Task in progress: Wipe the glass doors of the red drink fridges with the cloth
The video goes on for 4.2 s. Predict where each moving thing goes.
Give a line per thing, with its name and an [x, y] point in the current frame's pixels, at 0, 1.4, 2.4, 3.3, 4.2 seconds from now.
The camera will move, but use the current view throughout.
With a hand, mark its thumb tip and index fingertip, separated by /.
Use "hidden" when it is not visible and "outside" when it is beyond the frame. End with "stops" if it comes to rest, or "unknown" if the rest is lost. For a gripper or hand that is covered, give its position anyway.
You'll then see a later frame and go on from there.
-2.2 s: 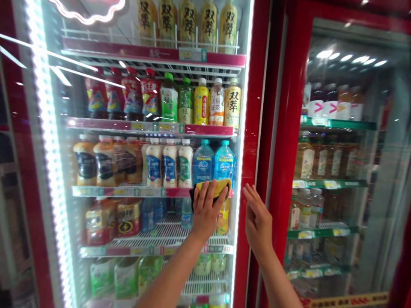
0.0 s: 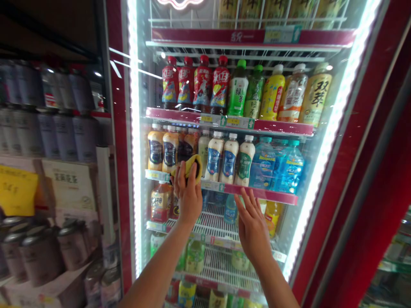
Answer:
yellow and black cleaning cloth: [187, 169] [141, 158] [131, 170] [127, 151] [172, 168]
left hand: [197, 183]/[195, 165] [147, 172]/[143, 154] [137, 166]/[114, 160] [138, 158]/[125, 145] [177, 180]/[184, 166]
right hand: [243, 215]/[234, 195] [199, 212]/[186, 195] [185, 212]/[172, 196] [196, 203]/[186, 187] [225, 199]/[216, 183]

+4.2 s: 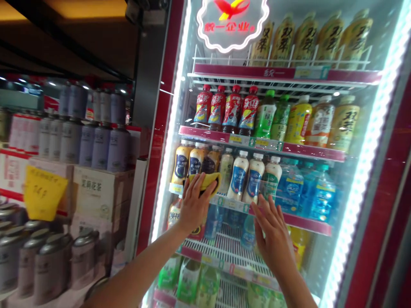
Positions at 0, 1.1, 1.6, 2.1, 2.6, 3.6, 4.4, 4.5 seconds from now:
yellow and black cleaning cloth: [204, 182] [241, 194] [261, 193] [265, 173] [276, 164] [309, 182] [356, 208] [359, 210]
left hand: [206, 195]/[217, 181] [238, 207]/[258, 198] [259, 208]/[281, 199] [269, 188]/[284, 171] [282, 179]/[291, 159] [307, 197]/[333, 182] [354, 220]/[400, 222] [358, 222]/[401, 225]
right hand: [258, 220]/[251, 202] [291, 227]/[284, 208] [306, 229]/[298, 209] [320, 233]/[309, 213] [345, 241]/[331, 219] [373, 251]/[356, 228] [383, 265]/[354, 241] [401, 263]/[371, 239]

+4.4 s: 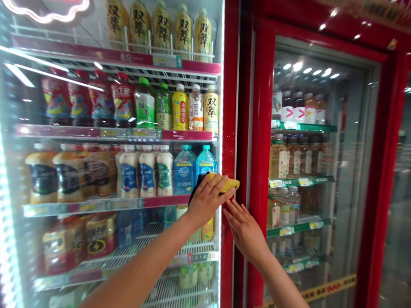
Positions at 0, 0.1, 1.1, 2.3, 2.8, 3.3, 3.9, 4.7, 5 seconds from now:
yellow and black cleaning cloth: [217, 184] [219, 185] [225, 158] [205, 153] [181, 152] [149, 155] [118, 174] [78, 156] [41, 191]
left hand: [219, 194]/[236, 187] [221, 194]/[237, 189] [225, 172]/[238, 160] [154, 189]/[147, 165] [114, 199]/[103, 176] [86, 204]/[73, 182] [72, 202]/[57, 181] outside outside
right hand: [235, 221]/[221, 210] [240, 216]/[226, 205] [250, 183]/[241, 172] [190, 166]/[196, 153] [167, 169]/[168, 155] [137, 172]/[136, 154] [111, 194]/[88, 184] [77, 175]/[60, 155] [40, 210]/[2, 206]

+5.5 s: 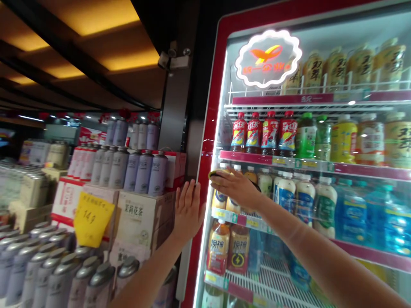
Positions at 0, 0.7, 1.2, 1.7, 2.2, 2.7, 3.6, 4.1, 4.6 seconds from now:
yellow and black cleaning cloth: [225, 181] [210, 171] [222, 188] [250, 175] [283, 174] [316, 176] outside outside outside
left hand: [204, 202]/[199, 185] [196, 202]/[190, 182] [206, 189]/[201, 169] [230, 185]/[228, 165] [255, 185]/[257, 166] [283, 188]/[287, 168] [352, 198]/[366, 173] [406, 210]/outside [405, 206]/outside
right hand: [220, 189]/[210, 186] [203, 178]/[197, 173] [217, 198]/[210, 191] [245, 190]/[237, 175] [277, 184]/[270, 173] [308, 186]/[302, 170] outside/[410, 169] outside outside

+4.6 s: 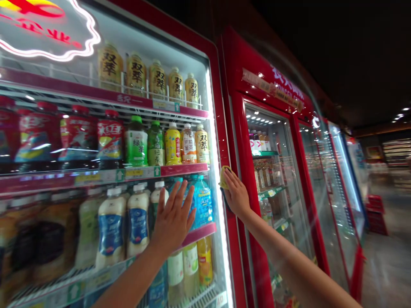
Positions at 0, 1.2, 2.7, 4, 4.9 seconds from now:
yellow and black cleaning cloth: [227, 178] [201, 164] outside outside [75, 173]
left hand: [196, 208]/[196, 186] [135, 223]/[133, 196] unknown
right hand: [226, 183]/[222, 169] [197, 166]/[195, 152] outside outside [56, 193]/[53, 163]

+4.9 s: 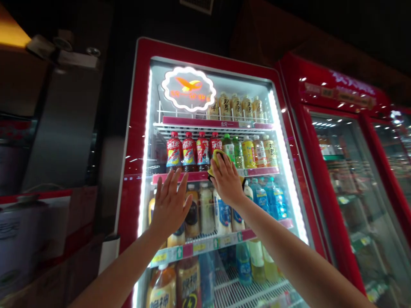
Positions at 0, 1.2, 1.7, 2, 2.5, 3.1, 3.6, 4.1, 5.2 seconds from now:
yellow and black cleaning cloth: [220, 164] [279, 156] [298, 159] [298, 156] [295, 145] [284, 144] [265, 143] [232, 144] [142, 171]
left hand: [190, 195]/[189, 174] [251, 187]/[253, 169] [272, 185]/[272, 171] [276, 184]/[274, 170] [272, 182]/[272, 167] [260, 182]/[261, 167] [233, 181]/[235, 165] [189, 190]/[192, 172] [131, 224]/[130, 199]
right hand: [212, 175]/[212, 159] [273, 159]/[272, 147] [293, 162]/[290, 149] [293, 157]/[289, 146] [292, 147]/[289, 136] [280, 146]/[276, 137] [257, 145]/[252, 136] [228, 148]/[222, 139] [143, 177]/[121, 175]

